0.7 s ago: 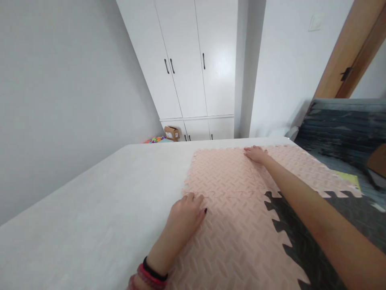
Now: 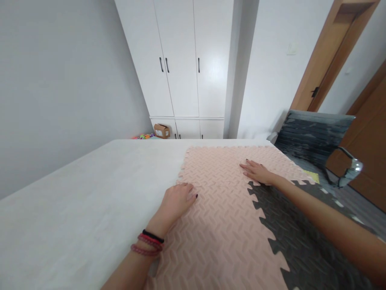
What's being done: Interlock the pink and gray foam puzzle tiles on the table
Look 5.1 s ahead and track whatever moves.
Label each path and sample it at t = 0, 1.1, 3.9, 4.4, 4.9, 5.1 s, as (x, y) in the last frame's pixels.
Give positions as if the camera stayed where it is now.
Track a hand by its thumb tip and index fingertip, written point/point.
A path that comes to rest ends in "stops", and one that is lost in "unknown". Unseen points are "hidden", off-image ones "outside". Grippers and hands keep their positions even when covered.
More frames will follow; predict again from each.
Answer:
dark gray foam puzzle tile: (308, 230) (308, 230) (308, 230) (327, 236) outside outside
pink foam puzzle tile: (273, 161) (273, 161) (273, 161) (281, 164) (300, 170) (316, 169)
left hand: (196, 194)/(192, 194) (189, 189)/(185, 188) outside outside outside outside
right hand: (244, 173)/(241, 165) (305, 175)/(303, 171) unknown

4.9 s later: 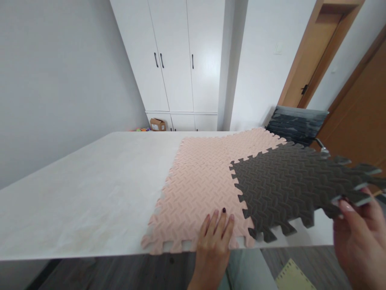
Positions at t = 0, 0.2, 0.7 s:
dark gray foam puzzle tile: (288, 184) (286, 171) (279, 167)
pink foam puzzle tile: (252, 143) (251, 136) (237, 128)
right hand: (336, 201)/(352, 185) (301, 190)/(338, 163) (268, 216)/(293, 191)

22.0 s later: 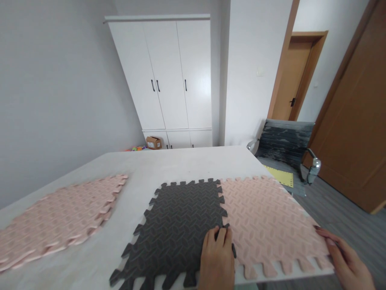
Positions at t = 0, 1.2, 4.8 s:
left hand: (227, 250)/(234, 231) (227, 248)/(231, 231) (168, 202)/(171, 202)
right hand: (328, 243)/(319, 234) (215, 188)/(215, 179) unknown

